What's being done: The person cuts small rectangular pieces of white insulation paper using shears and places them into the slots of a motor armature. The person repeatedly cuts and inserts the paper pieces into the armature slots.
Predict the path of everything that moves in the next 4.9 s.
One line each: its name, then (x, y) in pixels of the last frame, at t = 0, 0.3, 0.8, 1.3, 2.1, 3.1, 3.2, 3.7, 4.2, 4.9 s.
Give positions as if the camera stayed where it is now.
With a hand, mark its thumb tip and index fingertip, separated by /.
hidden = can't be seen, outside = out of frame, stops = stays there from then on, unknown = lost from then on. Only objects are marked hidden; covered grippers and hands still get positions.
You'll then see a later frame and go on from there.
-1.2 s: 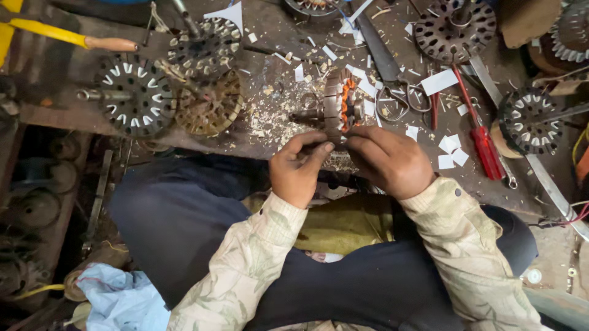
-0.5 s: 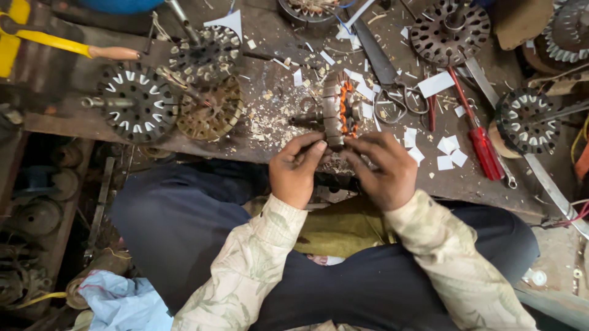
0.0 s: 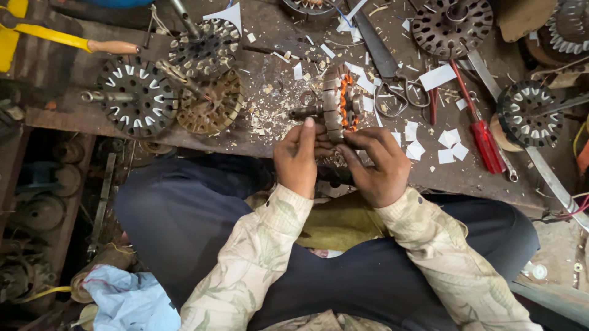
small white insulation paper piece: (415, 150) (415, 150) (415, 150) (415, 150) (415, 150) (415, 150) (415, 150) (415, 159) (433, 141) (381, 141)
left hand: (310, 125)/(321, 128) (357, 158)/(318, 129) (324, 128)/(306, 105) (308, 128)/(298, 111) (298, 140)/(289, 128) (301, 145)/(292, 132) stops
right hand: (343, 149)/(350, 133) (405, 133)/(412, 120) (403, 148)/(414, 137) (425, 149)/(432, 137) (408, 163)/(423, 155) (409, 163)/(419, 155) (409, 165)/(421, 157) (408, 166)/(419, 154) (422, 149)/(434, 139) (436, 136)/(446, 125)

